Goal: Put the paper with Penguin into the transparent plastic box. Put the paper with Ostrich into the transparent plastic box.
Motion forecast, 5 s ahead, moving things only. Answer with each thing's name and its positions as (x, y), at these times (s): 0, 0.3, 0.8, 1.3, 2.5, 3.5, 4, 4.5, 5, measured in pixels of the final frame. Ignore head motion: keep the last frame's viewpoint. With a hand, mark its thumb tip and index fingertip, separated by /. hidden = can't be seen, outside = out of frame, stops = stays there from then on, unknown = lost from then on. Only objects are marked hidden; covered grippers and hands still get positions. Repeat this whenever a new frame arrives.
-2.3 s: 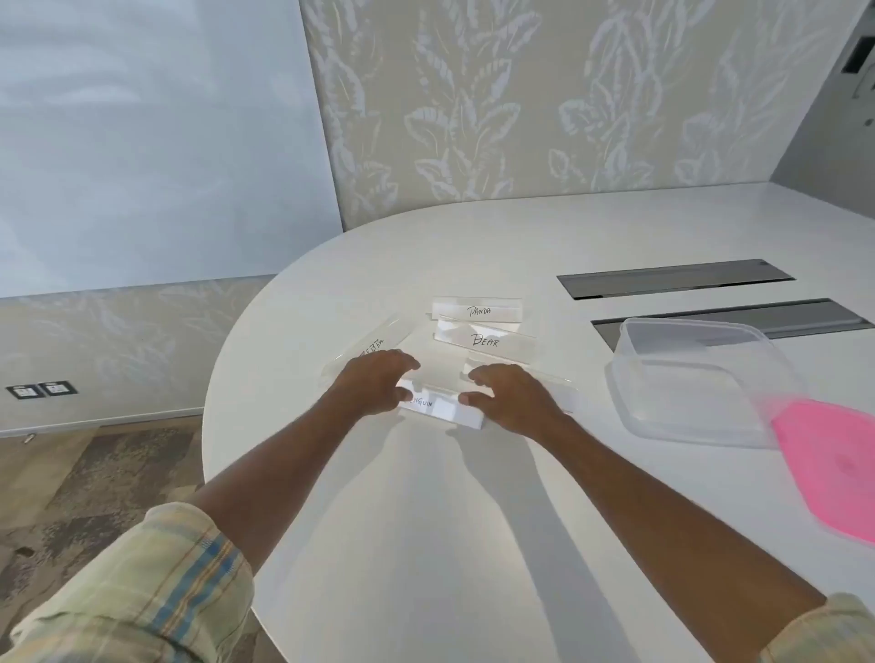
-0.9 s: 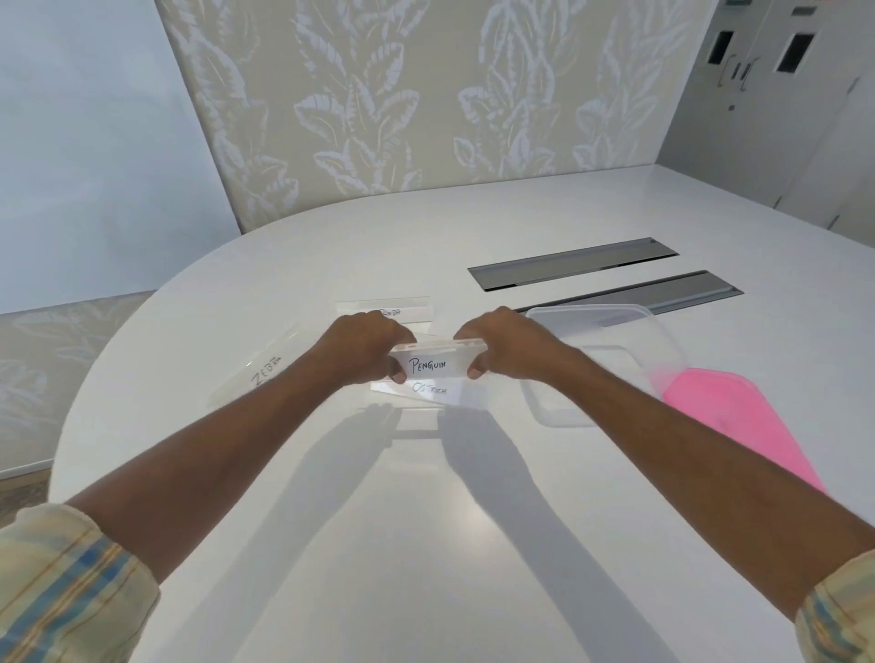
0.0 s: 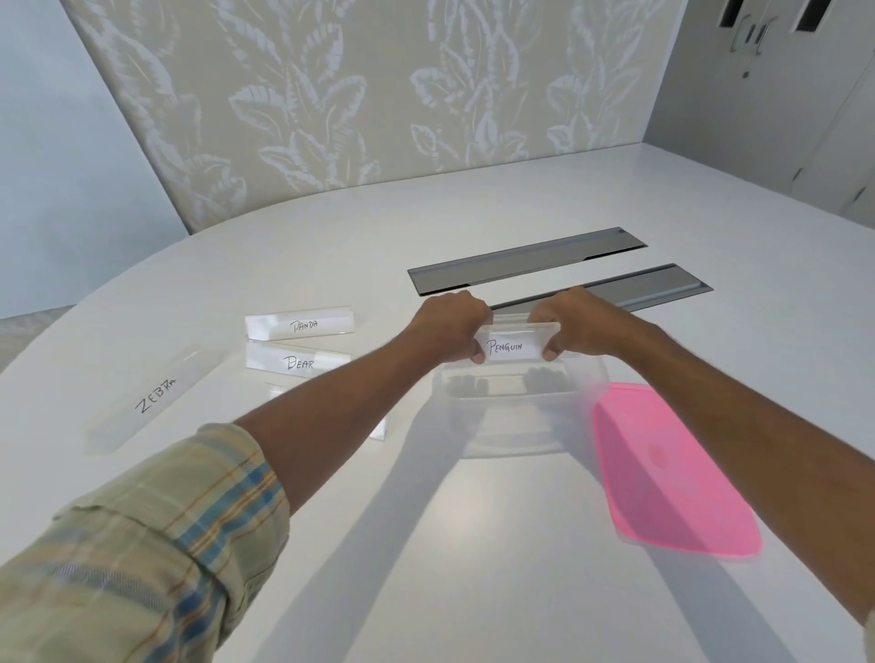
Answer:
Penguin paper name card: (517, 343) (510, 362) (509, 369) stops
Ostrich paper name card: (369, 425) (369, 425) (369, 425) (369, 425) (338, 411) (376, 338) (482, 330) (519, 367) (515, 400)
left hand: (476, 354)/(482, 318) (477, 371)/(482, 338) (478, 374)/(483, 343) (420, 335)/(420, 314) (282, 412)/(309, 383) (304, 340)/(336, 323) (427, 332)/(445, 312) (474, 367)/(486, 340) (471, 391)/(482, 379)
right hand: (551, 360)/(537, 326) (547, 375)/(533, 346) (542, 375)/(526, 346) (500, 336)/(500, 316) (355, 423)/(359, 401) (409, 340)/(400, 316) (527, 338)/(513, 314) (560, 375)/(547, 348) (556, 393)/(542, 376)

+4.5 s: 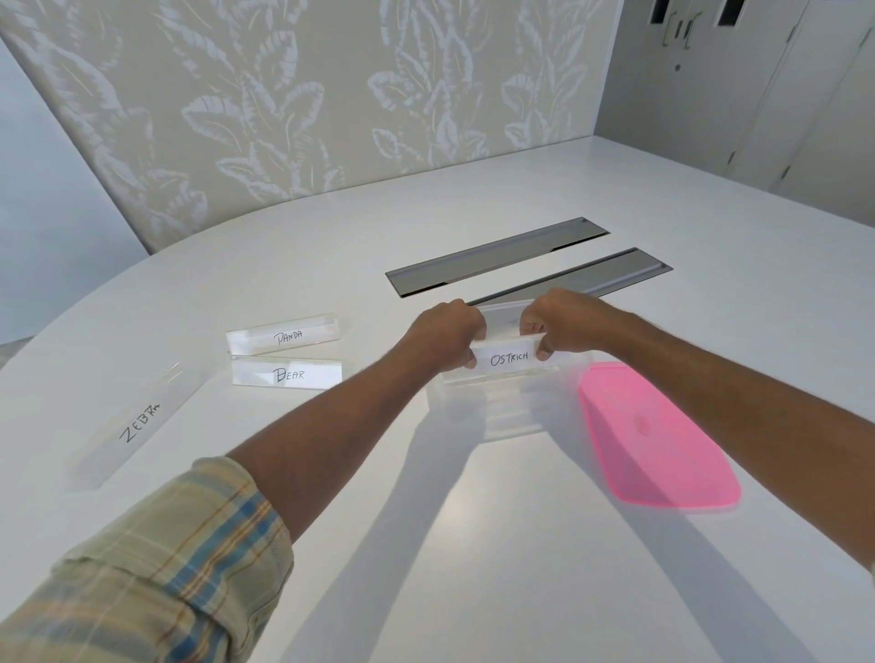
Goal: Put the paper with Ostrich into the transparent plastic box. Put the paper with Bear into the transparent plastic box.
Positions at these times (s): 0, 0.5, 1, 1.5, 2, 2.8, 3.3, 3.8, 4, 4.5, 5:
Ostrich paper name card: (507, 357) (506, 388) stops
Bear paper name card: (287, 375) (287, 375) (287, 375) (287, 375) (287, 375) (282, 374) (282, 378) (298, 357) (314, 338) (409, 310) (493, 321)
left hand: (466, 360)/(474, 334) (465, 384)/(473, 371) (476, 378)/(480, 358) (372, 311)/(369, 309) (257, 341)/(254, 329) (248, 392)/(267, 350) (238, 389)/(260, 365) (260, 373)/(270, 338) (275, 358)/(285, 322) (372, 331)/(379, 294) (460, 339)/(458, 301)
right hand: (547, 360)/(533, 336) (545, 378)/(530, 363) (542, 373)/(529, 360) (446, 298)/(450, 293) (326, 321)/(332, 314) (311, 398)/(321, 368) (319, 392)/(315, 370) (337, 368)/(327, 336) (360, 352)/(345, 318) (458, 328)/(444, 289) (539, 335)/(517, 304)

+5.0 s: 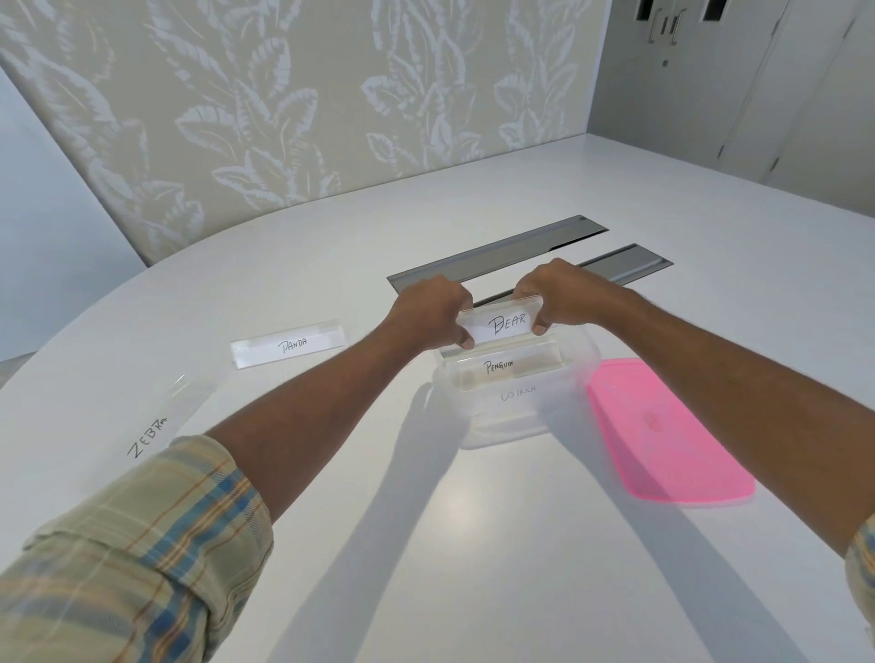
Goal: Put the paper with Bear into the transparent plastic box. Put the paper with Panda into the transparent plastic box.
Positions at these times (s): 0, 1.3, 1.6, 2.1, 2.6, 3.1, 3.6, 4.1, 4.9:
Bear paper name card: (500, 323) (503, 361) stops
Panda paper name card: (290, 344) (290, 344) (290, 344) (290, 344) (290, 344) (275, 344) (282, 345) (286, 346) (423, 320)
left hand: (469, 341)/(465, 304) (480, 352)/(476, 337) (468, 324)/(471, 316) (313, 334)/(314, 319) (214, 361)/(215, 327) (242, 356)/(245, 324) (246, 356)/(260, 338) (248, 359)/(261, 344) (382, 335)/(381, 316)
right hand: (547, 334)/(524, 304) (532, 353)/(515, 330) (509, 326)/(505, 322) (418, 317)/(426, 288) (336, 329)/(342, 294) (313, 343)/(310, 310) (323, 347)/(311, 329) (331, 344)/(315, 323) (478, 325)/(452, 295)

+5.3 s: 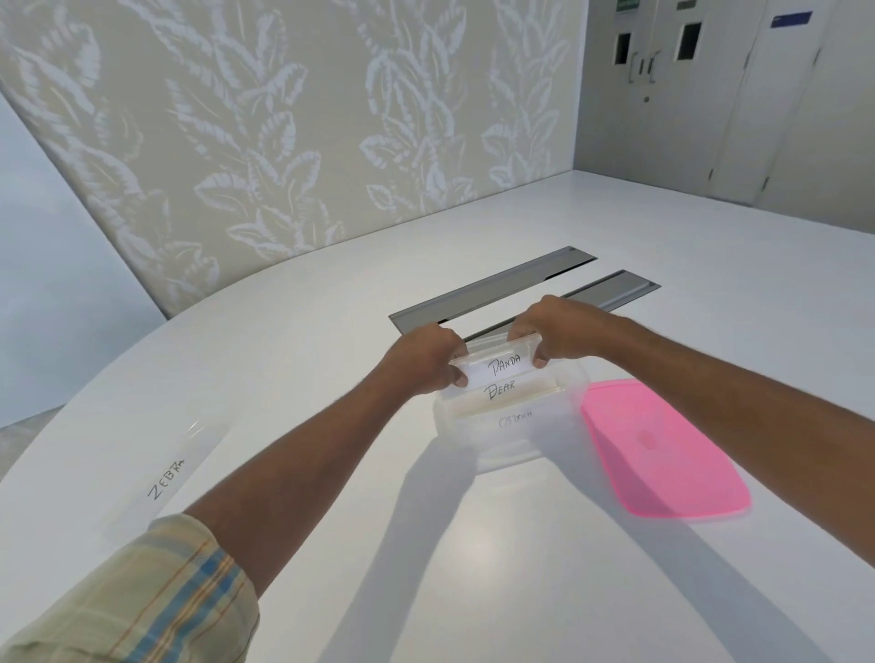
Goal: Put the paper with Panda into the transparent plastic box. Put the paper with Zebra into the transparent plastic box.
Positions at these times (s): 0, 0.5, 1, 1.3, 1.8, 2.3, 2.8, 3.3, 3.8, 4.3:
Panda paper name card: (498, 364) (510, 401) (509, 411) stops
Zebra paper name card: (167, 478) (167, 478) (167, 478) (167, 478) (167, 478) (167, 478) (156, 477) (164, 482) (172, 487) (198, 458)
left hand: (461, 381)/(449, 367) (472, 412)/(472, 393) (471, 415)/(473, 400) (473, 384)/(468, 369) (338, 377)/(338, 368) (144, 461)/(138, 445) (126, 507)/(106, 486) (126, 527)/(120, 512) (112, 532)/(125, 505) (130, 499)/(152, 466)
right hand: (546, 365)/(518, 341) (549, 393)/(528, 378) (549, 393)/(531, 383) (529, 385)/(519, 371) (419, 353)/(418, 353) (235, 403)/(234, 395) (178, 445)/(163, 421) (194, 453)/(171, 444) (209, 459)/(199, 456) (239, 428)/(230, 423)

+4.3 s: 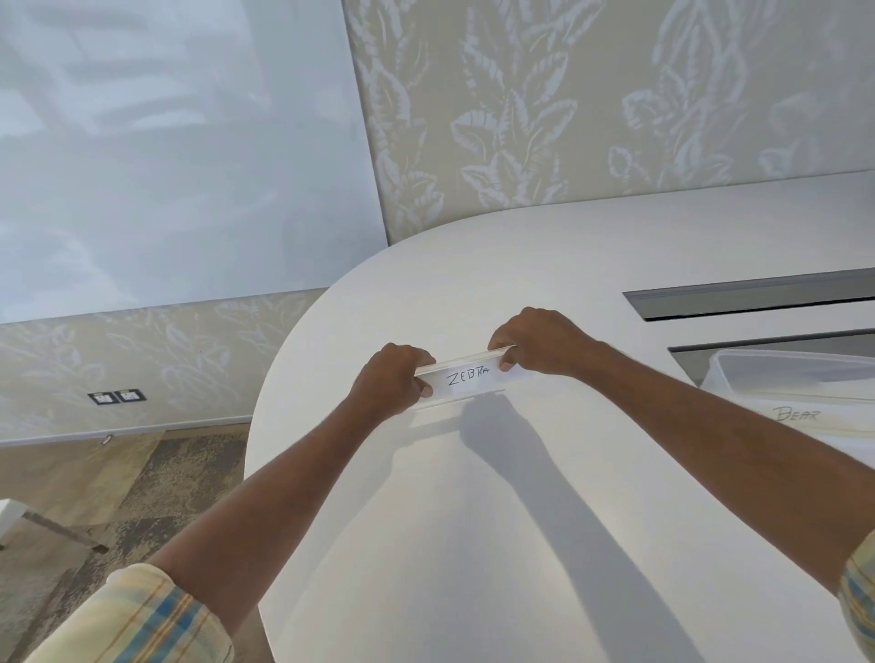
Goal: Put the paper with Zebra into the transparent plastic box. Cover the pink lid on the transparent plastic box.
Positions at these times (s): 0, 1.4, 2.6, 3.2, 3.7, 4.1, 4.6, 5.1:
Zebra paper name card: (466, 376) (851, 370) (794, 410) (799, 411) stops
left hand: (415, 391)/(430, 369) (778, 369)/(795, 332) (732, 404)/(747, 386) outside outside outside outside outside
right hand: (510, 362)/(499, 354) outside (855, 411)/(836, 394) outside outside outside outside outside

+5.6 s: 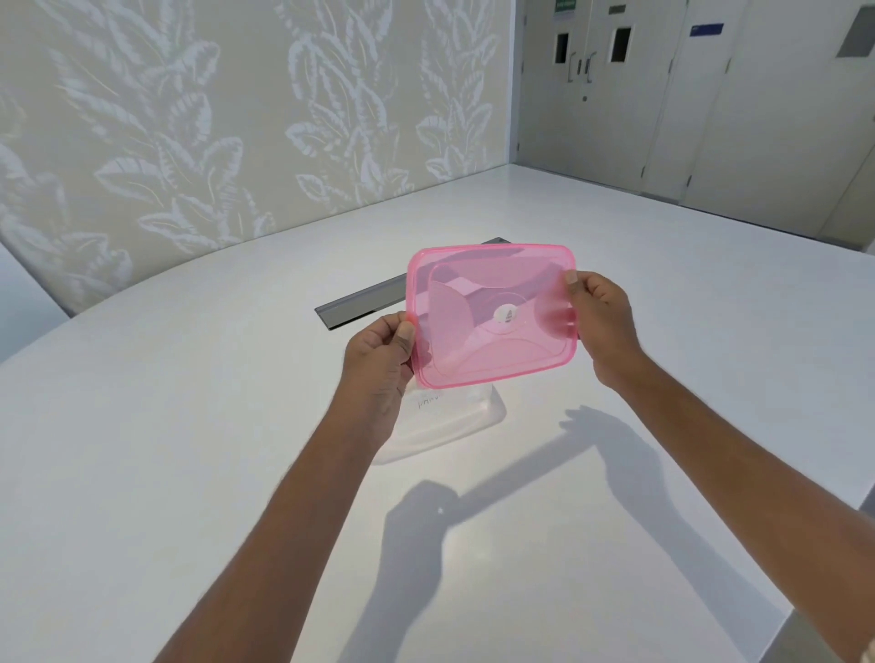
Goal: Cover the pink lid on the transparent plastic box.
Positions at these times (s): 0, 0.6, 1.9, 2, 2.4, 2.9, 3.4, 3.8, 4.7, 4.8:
pink plastic lid: (492, 314) (430, 329) (419, 358) (418, 358) (420, 361) (420, 367) stops
left hand: (410, 329)/(424, 328) (345, 339)/(347, 347) (336, 373)/(340, 383) (336, 364)/(338, 372) (364, 324)/(353, 342) (355, 318)/(349, 344) (352, 322)/(351, 347) (351, 324)/(348, 350) (345, 330)/(345, 348) (343, 324)/(343, 344)
right hand: (571, 274)/(557, 287) (492, 294)/(506, 313) (467, 319)/(471, 326) (468, 319)/(473, 326) (437, 317)/(444, 314) (437, 300)/(450, 320) (425, 299)/(458, 326) (446, 300)/(457, 319) (444, 307)/(456, 326) (438, 304)/(455, 326)

